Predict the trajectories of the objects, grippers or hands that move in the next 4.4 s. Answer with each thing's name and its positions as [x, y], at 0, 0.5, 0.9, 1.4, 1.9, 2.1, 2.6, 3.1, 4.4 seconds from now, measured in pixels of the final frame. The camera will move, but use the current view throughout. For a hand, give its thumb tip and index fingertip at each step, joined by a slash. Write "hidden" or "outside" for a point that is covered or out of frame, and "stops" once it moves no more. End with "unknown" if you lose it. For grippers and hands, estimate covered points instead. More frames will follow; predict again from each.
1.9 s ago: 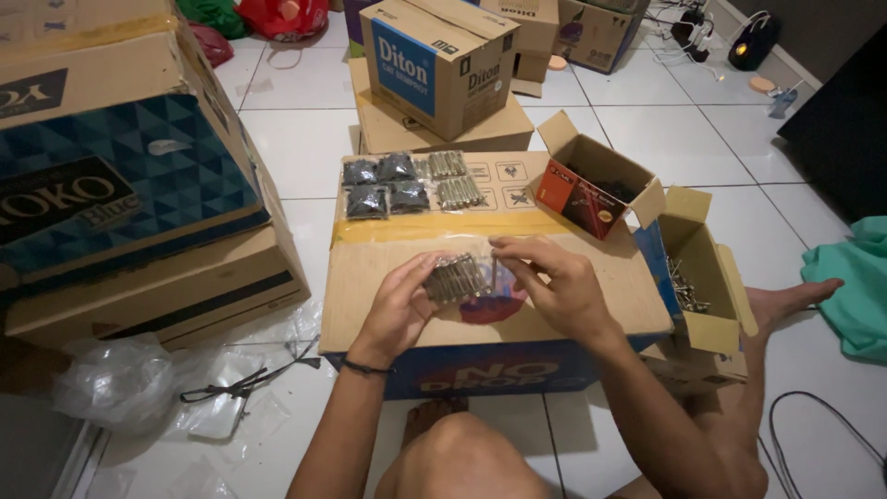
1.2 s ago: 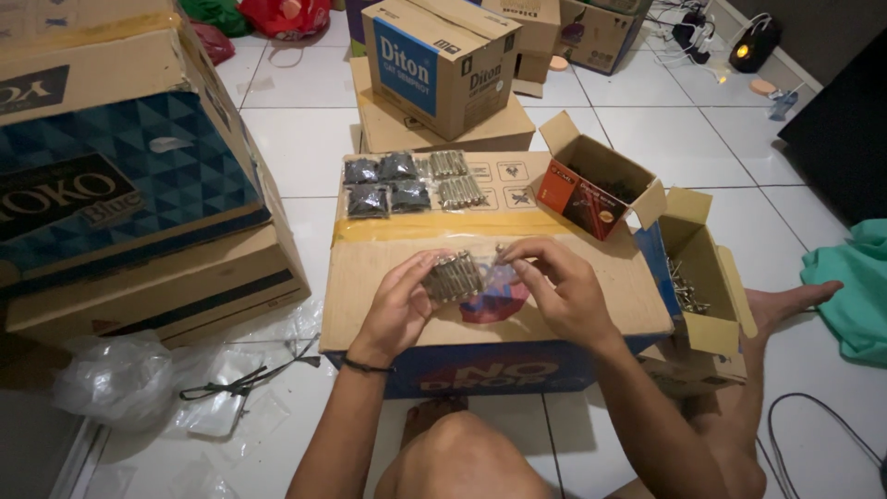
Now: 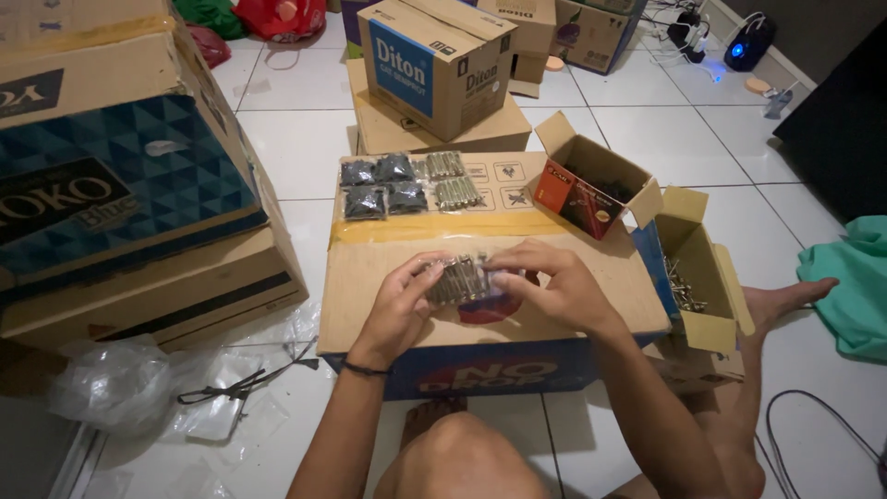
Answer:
long metal screw: hidden hidden hidden hidden hidden [574, 270] [540, 252] hidden hidden
left hand: [439, 268]/[451, 254] [428, 264]/[445, 251] [409, 261]/[445, 247] [409, 258]/[446, 250] [412, 262]/[444, 252] [414, 262]/[446, 248] [419, 264]/[449, 249] [425, 268]/[456, 254] [419, 265]/[449, 247]
right hand: [496, 277]/[485, 264] [592, 240]/[583, 232] [687, 282]/[688, 276] [678, 293]/[664, 276] [696, 241]/[697, 245] [589, 282]/[586, 273] [546, 260]/[536, 244] [493, 282]/[483, 269] [515, 261]/[516, 228]

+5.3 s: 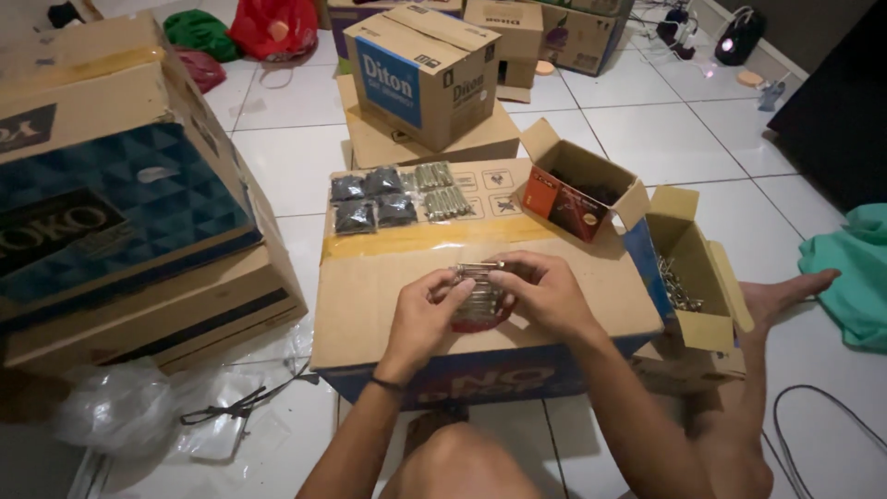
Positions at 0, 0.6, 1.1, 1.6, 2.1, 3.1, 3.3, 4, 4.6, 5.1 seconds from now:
clear plastic bag full of long screws: [477, 292] [482, 309] [474, 309] [491, 232] [460, 191] [456, 198] [454, 200] [456, 190] [467, 181] [467, 181]
small clear plastic bag: hidden hidden hidden hidden hidden hidden hidden [268, 465] [410, 234] [454, 201]
left hand: [473, 282]/[469, 273] [467, 293]/[471, 280] [452, 302]/[466, 312] [431, 289]/[434, 256] [429, 287]/[441, 263] [276, 451]/[242, 438] [271, 470]/[236, 456] [251, 491]/[247, 480] [394, 237]/[388, 212] [453, 188]/[451, 176]
right hand: [491, 278]/[488, 261] [496, 286]/[494, 273] [488, 304]/[498, 276] [495, 238]/[500, 228] [465, 208]/[458, 192] [469, 208]/[458, 180] [463, 209]/[450, 185] [471, 203]/[460, 178] [462, 209]/[442, 203] [463, 197]/[466, 190]

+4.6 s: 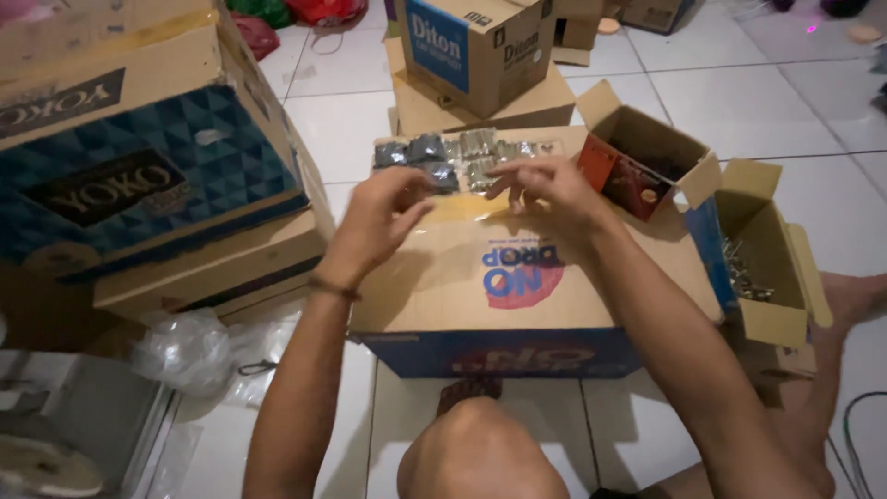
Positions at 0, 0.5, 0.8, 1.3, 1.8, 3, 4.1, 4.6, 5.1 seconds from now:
small clear plastic bag: [455, 202] [503, 169] [499, 157] [503, 163] [501, 175] [504, 171] [515, 180] stops
left hand: [438, 205]/[433, 179] [503, 155]/[501, 142] [492, 158]/[484, 153] [497, 163]/[499, 139] [500, 179]/[506, 147] [501, 188]/[501, 160] [512, 199]/[510, 172] stops
right hand: [511, 178]/[490, 171] [513, 165]/[517, 157] [511, 160]/[520, 134] [485, 182]/[480, 169] [485, 207]/[484, 203] outside/[850, 227] [698, 258]/[708, 228] [705, 246]/[716, 229] [716, 235]/[715, 226]

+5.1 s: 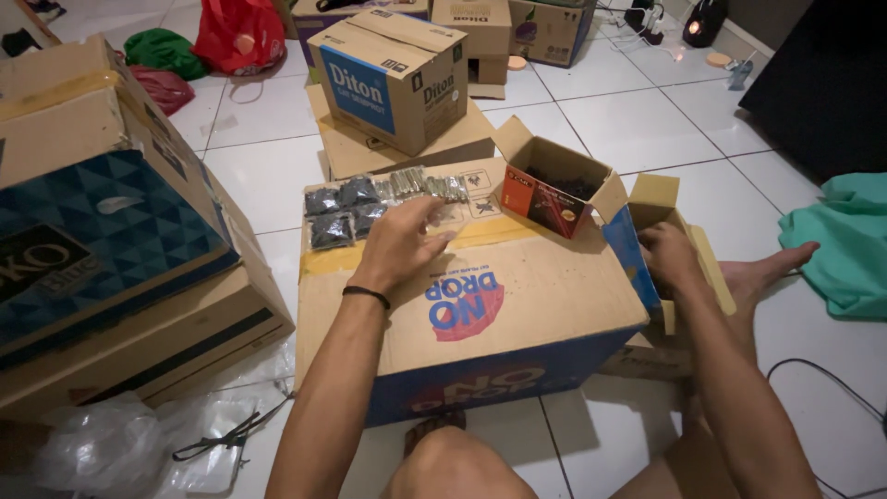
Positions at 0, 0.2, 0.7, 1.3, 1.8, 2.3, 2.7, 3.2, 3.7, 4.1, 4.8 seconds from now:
small clear plastic bag: [449, 218] [450, 217] [453, 215] [463, 218] [459, 228] [469, 207] [438, 206] [436, 204] [435, 207] [437, 209] [444, 201]
long metal screw: hidden hidden [668, 224] [477, 222] hidden hidden hidden hidden hidden hidden hidden
left hand: [453, 237]/[445, 209] [456, 238]/[446, 208] [464, 239]/[455, 200] [478, 237]/[460, 204] [469, 235]/[460, 207] [479, 265]/[475, 190] [410, 191]/[415, 193] [417, 198]/[418, 199] [422, 206]/[420, 195] [422, 208]/[423, 202] [425, 208]/[416, 194]
right hand: [635, 244]/[634, 236] [639, 242]/[639, 234] [657, 227]/[673, 206] [472, 225]/[488, 215] [458, 235]/[459, 232] [446, 259]/[445, 255] [473, 174]/[467, 186] [469, 196]/[463, 207] [462, 209]/[460, 210] [468, 198]/[469, 197] [480, 196]/[478, 198]

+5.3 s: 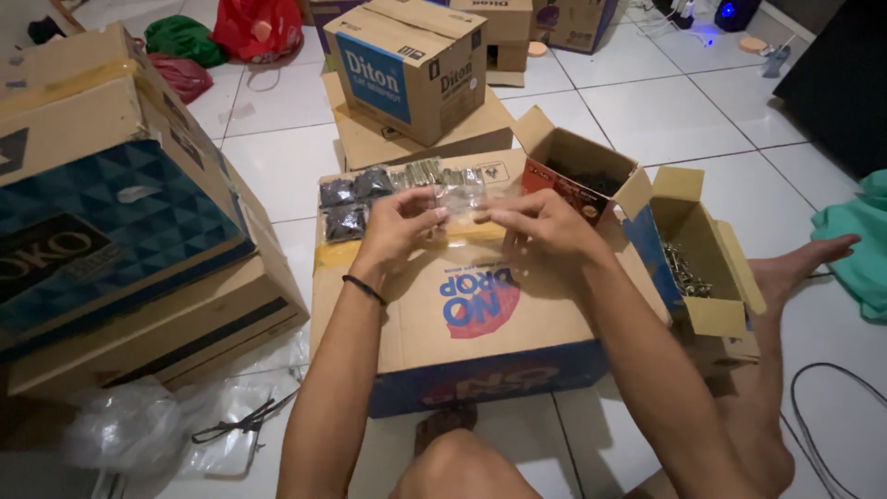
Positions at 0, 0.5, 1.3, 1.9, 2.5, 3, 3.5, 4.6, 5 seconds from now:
small clear plastic bag: [459, 205] [473, 200] [480, 212] [485, 203] [490, 204] [492, 205] [490, 202] [482, 219] [479, 222]
long metal screw: hidden hidden hidden [713, 226] [573, 213] [551, 198] [557, 206] [481, 239] [482, 224]
left hand: [452, 213]/[443, 190] [446, 213]/[437, 193] [447, 207]/[448, 195] [448, 207]/[450, 197] [451, 205]/[454, 193] [453, 205]/[457, 194] [451, 204]/[455, 193] [468, 218]/[470, 207] [470, 220]/[473, 208]
right hand: [491, 220]/[479, 224] [534, 213]/[522, 177] [655, 256]/[653, 245] [713, 211]/[717, 204] [583, 220]/[586, 196] [547, 204]/[566, 185] [568, 199]/[595, 187] [501, 238]/[493, 218] [503, 240]/[493, 210]

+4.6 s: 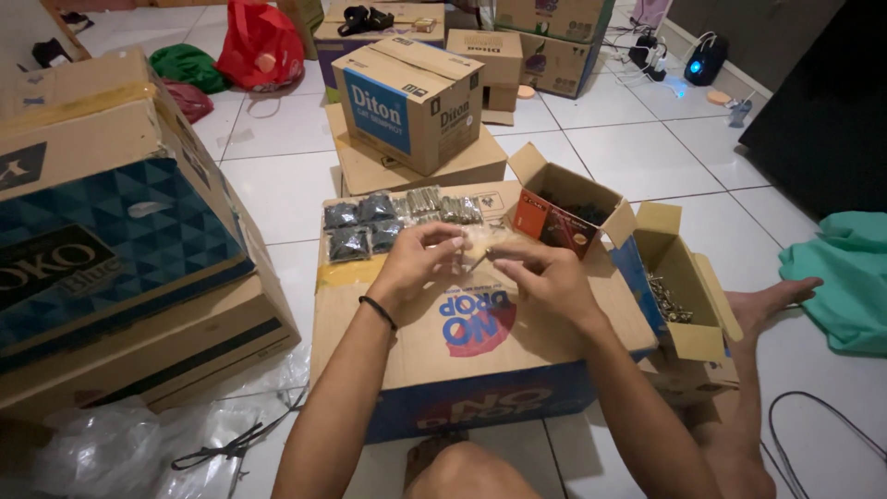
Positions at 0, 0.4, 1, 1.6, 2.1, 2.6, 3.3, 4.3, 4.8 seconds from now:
small clear plastic bag: [480, 244] [477, 247] [475, 252] [491, 244] [495, 244] [493, 247] [490, 259] [499, 245] [498, 245]
long metal screw: hidden hidden hidden hidden hidden hidden hidden [567, 280] [561, 260]
left hand: [466, 243]/[467, 232] [468, 244]/[470, 233] [480, 267]/[475, 242] [484, 257]/[474, 240] [471, 234]/[470, 232] [470, 238]/[468, 227] [468, 241]/[472, 239] [471, 252]/[466, 224] [470, 251]/[467, 224]
right hand: [497, 261]/[490, 243] [500, 263]/[490, 236] [495, 259]/[483, 245] [514, 252]/[500, 245] [521, 252]/[509, 242] [516, 258]/[509, 252] [655, 288]/[659, 276] [577, 272]/[585, 254] [560, 293]/[557, 287]

